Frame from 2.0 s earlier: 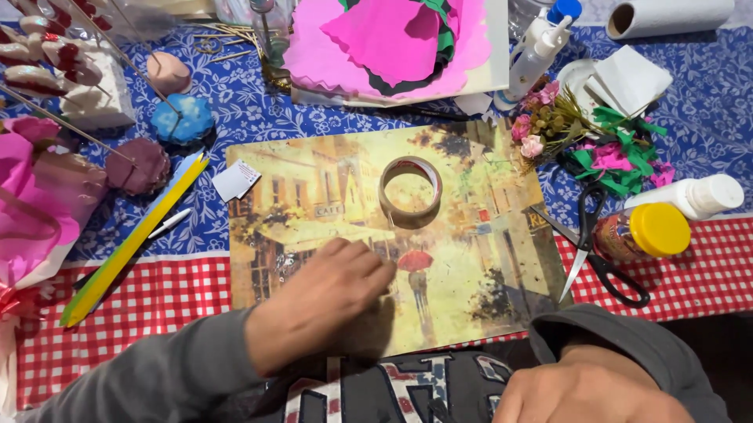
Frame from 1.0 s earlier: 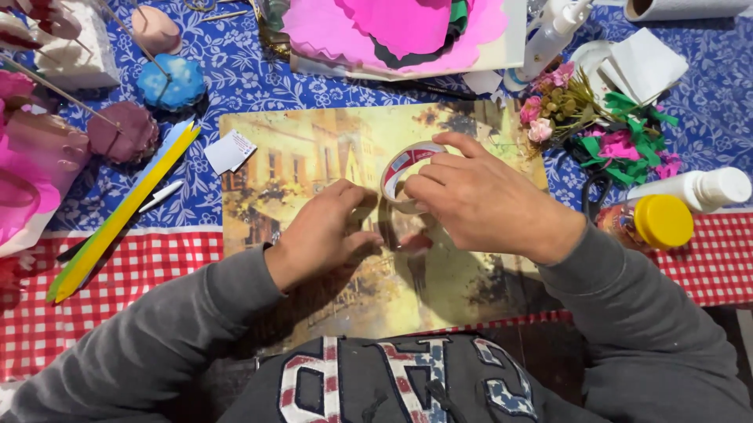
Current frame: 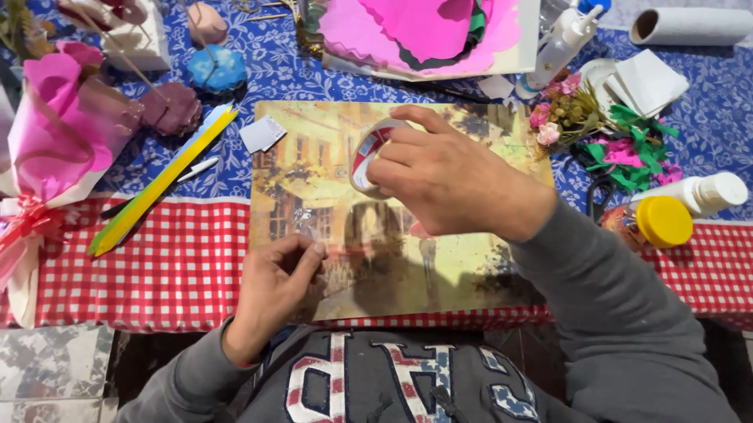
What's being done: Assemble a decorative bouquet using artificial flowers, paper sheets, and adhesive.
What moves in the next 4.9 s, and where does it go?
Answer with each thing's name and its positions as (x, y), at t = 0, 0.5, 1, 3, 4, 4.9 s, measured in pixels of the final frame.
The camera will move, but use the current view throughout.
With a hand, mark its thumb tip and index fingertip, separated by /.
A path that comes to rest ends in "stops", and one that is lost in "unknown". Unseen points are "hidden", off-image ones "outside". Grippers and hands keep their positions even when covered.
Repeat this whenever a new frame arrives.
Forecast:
brown tape roll: (379, 156) (298, 191) hidden (274, 204) stops
translucent cream wrapping paper: (525, 49) (525, 49) (525, 49) (495, 12) (437, 210) (437, 206)
green scalloped paper sheet: (476, 24) (476, 24) (476, 24) outside (498, 51) (498, 51)
magenta paper sheet: (418, 28) (418, 28) (418, 28) outside (453, 62) (453, 62)
light pink scalloped paper: (355, 38) (355, 38) (355, 38) outside (385, 66) (385, 66)
left hand: (322, 250)/(325, 261) (275, 247)/(253, 216) (271, 252)/(269, 249) (442, 24)/(437, 6) (385, 215)/(367, 203) (392, 271)/(398, 232)
right hand: (396, 202)/(381, 182) (321, 220)/(319, 215) (262, 219)/(266, 214) unknown

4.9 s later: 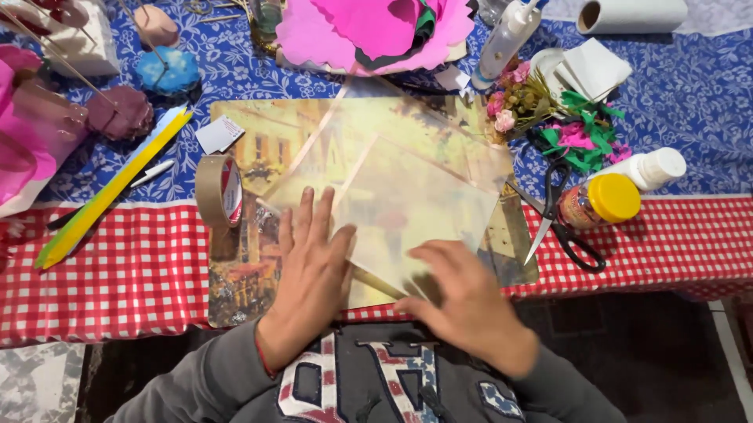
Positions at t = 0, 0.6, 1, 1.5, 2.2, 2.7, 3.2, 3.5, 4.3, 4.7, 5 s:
translucent cream wrapping paper: (388, 194) (407, 167) (401, 207) (392, 211) (391, 193) (379, 200) (382, 204) stops
left hand: (349, 263)/(352, 222) (355, 238)/(290, 180) (312, 239)/(276, 200) (296, 236)/(257, 195) (278, 229)/(249, 193) (387, 312)/(398, 261) (374, 316)/(394, 272) (376, 314)/(394, 273) (338, 296)/(341, 259) (344, 292)/(354, 256) (349, 308)/(362, 269)
right hand: (402, 301)/(420, 252) (482, 246)/(480, 234) (460, 264)/(468, 241) (460, 263)/(464, 243) (457, 264)/(461, 247) (456, 245)/(454, 237) (471, 216)/(479, 208) (488, 200)/(498, 199) (429, 309)/(410, 297) (432, 283)/(418, 262) (420, 299)/(411, 278)

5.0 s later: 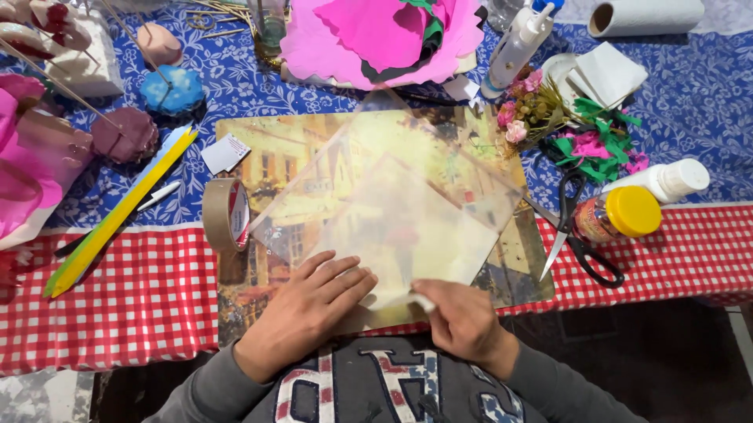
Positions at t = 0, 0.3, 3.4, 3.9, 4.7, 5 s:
translucent cream wrapping paper: (388, 208) (401, 200) stops
black scalloped paper sheet: hidden hidden hidden hidden (567, 271) (504, 248)
green scalloped paper sheet: (431, 29) (431, 29) hidden hidden outside (435, 8)
magenta paper sheet: (374, 33) (374, 33) hidden hidden outside hidden

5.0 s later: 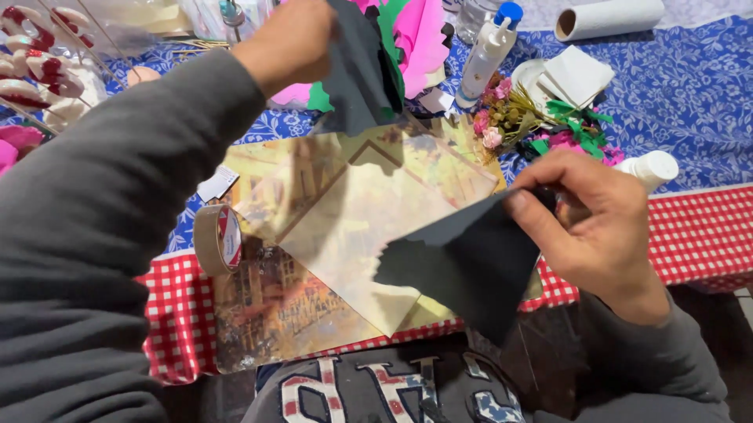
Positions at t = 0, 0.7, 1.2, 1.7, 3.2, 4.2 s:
translucent cream wrapping paper: (365, 214) (365, 214) (365, 214) (365, 214) (338, 284) (381, 302)
black scalloped paper sheet: (471, 258) (398, 260) (364, 219) (362, 213) (375, 201) (376, 200)
black scalloped paper sheet: (356, 71) (327, 101) stops
green scalloped paper sheet: (392, 41) (361, 82) stops
left hand: (318, 52)/(334, 42) (344, 276)/(342, 262) (308, 156)/(304, 153) (341, 312)/(353, 292) (362, 377)/(359, 366) (386, 321)/(372, 263)
right hand: (516, 199)/(517, 191) (454, 201)/(466, 212) (417, 173)/(424, 168) (405, 175)/(419, 166) (429, 170)/(444, 168) (395, 244)/(392, 193)

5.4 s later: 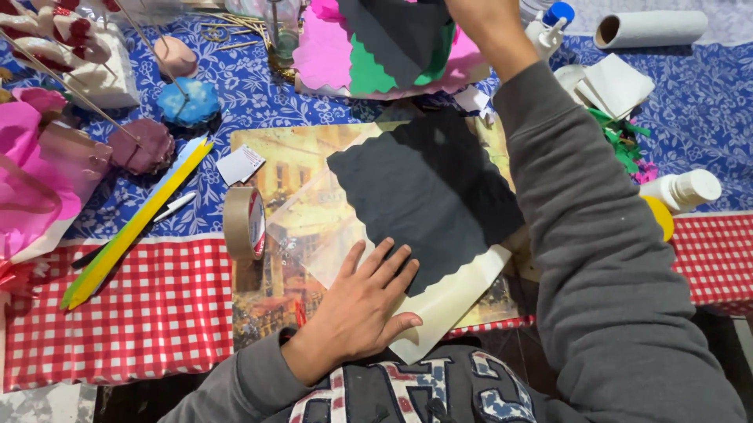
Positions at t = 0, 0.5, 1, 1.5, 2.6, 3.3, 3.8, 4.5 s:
black scalloped paper sheet: hidden hidden hidden (446, 142) (375, 255) (393, 309) (356, 257) (370, 202)
left hand: (420, 321)/(411, 262) (421, 321)/(411, 262) (416, 311)/(408, 253) (409, 292)/(363, 196) (336, 260)/(328, 225) (381, 290)/(418, 247) (339, 225)/(375, 154) (352, 140)/(384, 97)

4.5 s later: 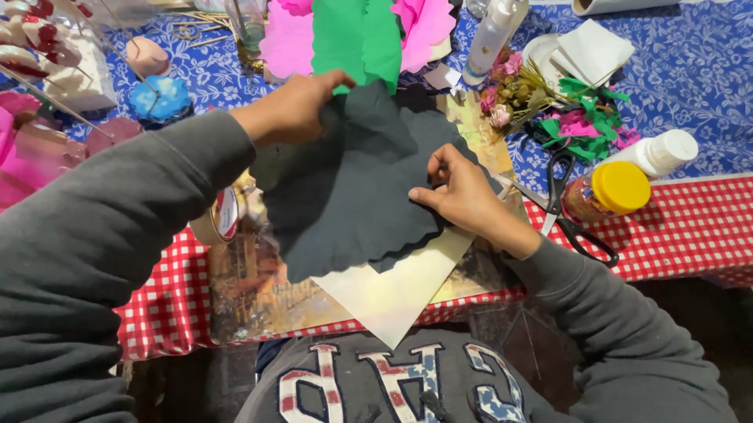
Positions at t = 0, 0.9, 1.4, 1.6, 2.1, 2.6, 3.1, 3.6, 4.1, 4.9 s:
black scalloped paper sheet: (341, 188) (332, 201) (338, 191) (332, 185) (332, 178) stops
left hand: (323, 129)/(351, 83) (331, 123)/(339, 108) (348, 107)/(351, 96) (344, 107)/(354, 102) (385, 283)/(367, 217) (391, 290)/(372, 224) (368, 298)/(378, 273) (368, 297)/(372, 280) (394, 307)/(383, 274) (392, 305)/(383, 278)
right hand: (411, 194)/(432, 174) (401, 241)/(394, 237) (398, 240)/(385, 236) (390, 244)/(375, 231) (394, 237)/(378, 220) (406, 217)/(399, 204) (446, 138)/(449, 122) (426, 156)/(423, 124) (384, 122)/(379, 85) unknown

